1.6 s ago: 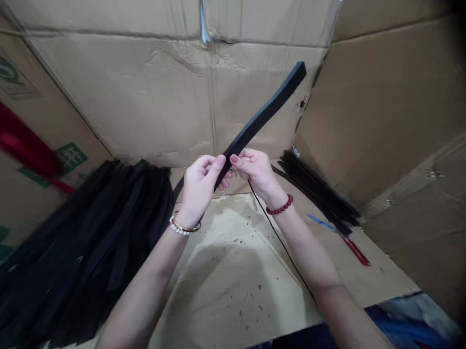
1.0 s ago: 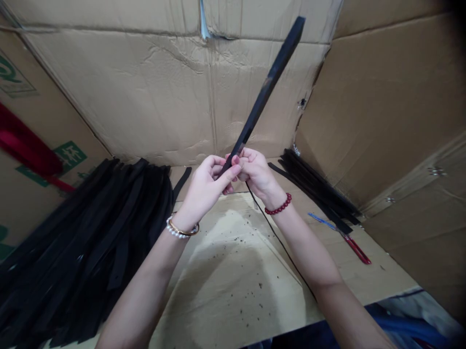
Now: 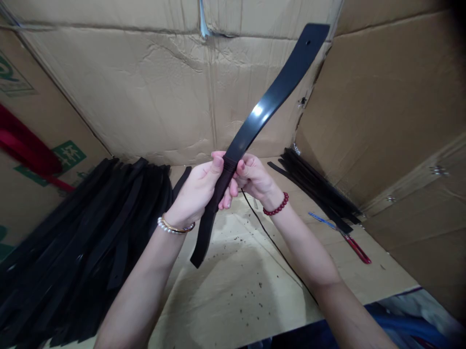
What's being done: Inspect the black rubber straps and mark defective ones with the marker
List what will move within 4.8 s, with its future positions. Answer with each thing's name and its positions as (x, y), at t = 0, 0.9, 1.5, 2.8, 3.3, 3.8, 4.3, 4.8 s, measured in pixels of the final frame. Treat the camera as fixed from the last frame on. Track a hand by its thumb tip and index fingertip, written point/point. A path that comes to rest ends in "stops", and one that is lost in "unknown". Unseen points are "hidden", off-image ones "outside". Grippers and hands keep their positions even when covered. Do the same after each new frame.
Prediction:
black curved strap with end holes: (224, 179) (227, 179) (223, 177) (220, 175) (227, 165) (229, 171) (229, 179) (228, 179)
thin dark brown cord: (259, 219) (262, 217) (262, 214) (261, 218) (267, 211) (264, 215) (264, 215) (268, 214)
left hand: (226, 151)/(235, 180) (232, 152)/(237, 173) (230, 150)/(235, 177) (209, 142)/(232, 187) (237, 158)/(232, 167) (248, 167)/(238, 175) (230, 155)/(240, 186) (233, 160)/(243, 184)
right hand: (237, 161)/(217, 162) (234, 156)/(225, 163) (231, 150)/(237, 165) (230, 160)/(217, 160) (235, 152)/(246, 156) (235, 158)/(234, 160) (240, 163)/(220, 159) (242, 157)/(239, 162)

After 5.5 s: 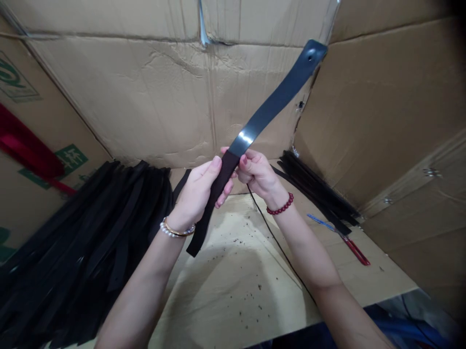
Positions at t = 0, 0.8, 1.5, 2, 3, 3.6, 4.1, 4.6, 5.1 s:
black curved strap with end holes: (224, 174) (230, 178) (230, 175) (230, 184) (229, 170) (232, 178) (225, 183) (224, 182) (224, 175)
left hand: (223, 155)/(232, 178) (230, 165)/(236, 185) (237, 166)/(233, 176) (234, 170)/(241, 185) (242, 168)/(231, 173) (234, 164)/(238, 178) (227, 162)/(238, 188) (230, 161)/(236, 178) (230, 158)/(230, 176)
right hand: (238, 158)/(230, 157) (240, 169)/(222, 163) (235, 165)/(227, 159) (240, 171)/(224, 165) (235, 161)/(237, 161) (237, 164)/(225, 161) (237, 167)/(222, 168) (234, 160)/(238, 167) (230, 161)/(240, 165)

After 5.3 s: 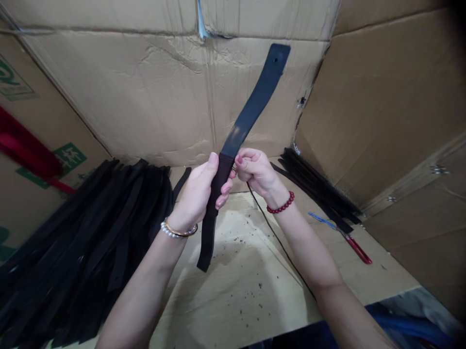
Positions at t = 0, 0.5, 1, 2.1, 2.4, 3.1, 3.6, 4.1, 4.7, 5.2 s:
left hand: (219, 151)/(232, 177) (228, 156)/(231, 173) (234, 158)/(234, 173) (214, 149)/(234, 181) (212, 149)/(230, 177) (213, 149)/(233, 196) (211, 146)/(235, 185) (217, 151)/(233, 186) (230, 156)/(223, 169) (223, 154)/(234, 169)
right hand: (234, 158)/(233, 163) (230, 157)/(237, 162) (228, 156)/(237, 164) (226, 158)/(224, 166) (224, 154)/(236, 169) (227, 164)/(217, 168) (223, 162)/(232, 168) (228, 166)/(220, 165) (226, 156)/(235, 159) (231, 155)/(236, 160)

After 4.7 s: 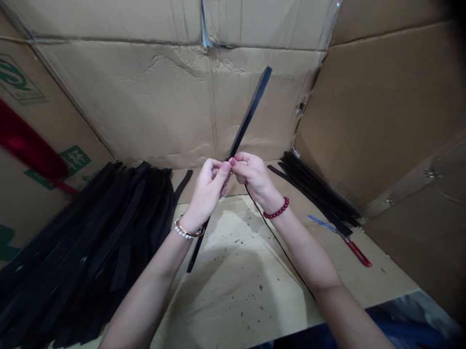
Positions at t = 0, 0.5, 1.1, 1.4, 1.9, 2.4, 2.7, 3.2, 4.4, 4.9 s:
left hand: (232, 160)/(225, 172) (225, 157)/(236, 171) (226, 157)/(234, 181) (232, 162)/(228, 173) (220, 155)/(232, 176) (228, 159)/(231, 179) (223, 157)/(233, 179) (222, 157)/(238, 189) (222, 158)/(226, 174) (228, 159)/(231, 173)
right hand: (228, 159)/(236, 162) (233, 159)/(238, 163) (232, 163)/(228, 170) (226, 159)/(225, 166) (229, 160)/(232, 168) (226, 160)/(234, 165) (226, 158)/(234, 165) (235, 163)/(228, 171) (225, 161)/(229, 165) (226, 157)/(234, 166)

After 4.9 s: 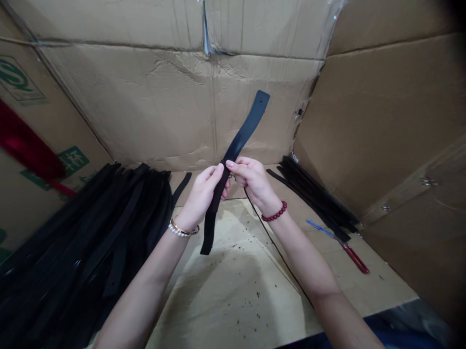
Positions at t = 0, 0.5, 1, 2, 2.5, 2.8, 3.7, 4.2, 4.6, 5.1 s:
black curved strap with end holes: (220, 186) (216, 190) (218, 187) (217, 192) (219, 190) (217, 193) (216, 194) (218, 196) (220, 195) (226, 255)
thin dark brown cord: (259, 217) (257, 221) (259, 217) (255, 223) (259, 219) (259, 221) (255, 222) (257, 220) (264, 229) (319, 318)
left hand: (227, 163)/(230, 177) (223, 165)/(230, 187) (222, 161)/(229, 176) (218, 156)/(232, 192) (230, 165)/(229, 175) (225, 165)/(232, 180) (220, 160)/(231, 186) (227, 162)/(231, 180) (232, 167)/(234, 184) (230, 190)/(255, 218)
right hand: (226, 161)/(233, 170) (227, 166)/(220, 165) (228, 163)/(232, 170) (231, 168)/(217, 168) (229, 163)/(235, 169) (232, 167)/(225, 171) (227, 167)/(224, 172) (228, 167)/(228, 172) (224, 169)/(233, 172) (234, 202)/(246, 212)

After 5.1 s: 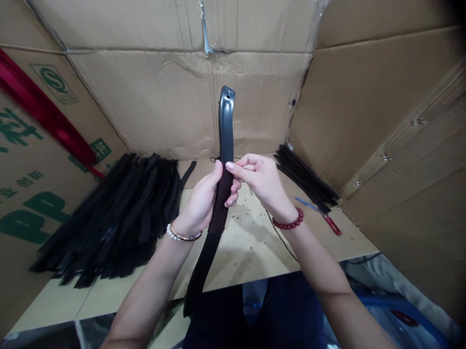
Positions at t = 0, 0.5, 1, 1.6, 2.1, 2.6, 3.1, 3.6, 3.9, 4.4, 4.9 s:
black curved strap with end holes: (222, 197) (215, 192) (213, 177) (214, 176) (215, 174) (213, 174) (209, 179) (212, 173) (213, 174) (211, 178) (209, 182)
thin dark brown cord: (274, 224) (223, 160) (244, 178) (243, 180) (242, 178) (246, 178) (240, 180) (254, 185) (245, 180) (216, 151) (214, 151)
left hand: (224, 158)/(241, 176) (217, 148)/(224, 160) (221, 144)/(224, 153) (210, 138)/(216, 155) (210, 133)/(226, 153) (223, 140)/(220, 151) (204, 138)/(218, 163) (219, 142)/(223, 157) (218, 140)/(223, 156) (212, 143)/(221, 151) (211, 146)/(217, 152)
right hand: (226, 163)/(236, 173) (216, 151)/(232, 158) (219, 146)/(223, 155) (221, 147)/(221, 152) (222, 147)/(221, 151) (222, 149)/(221, 153) (216, 149)/(216, 157) (220, 149)/(220, 157) (218, 147)/(218, 154) (215, 147)/(217, 147) (213, 147)/(215, 151)

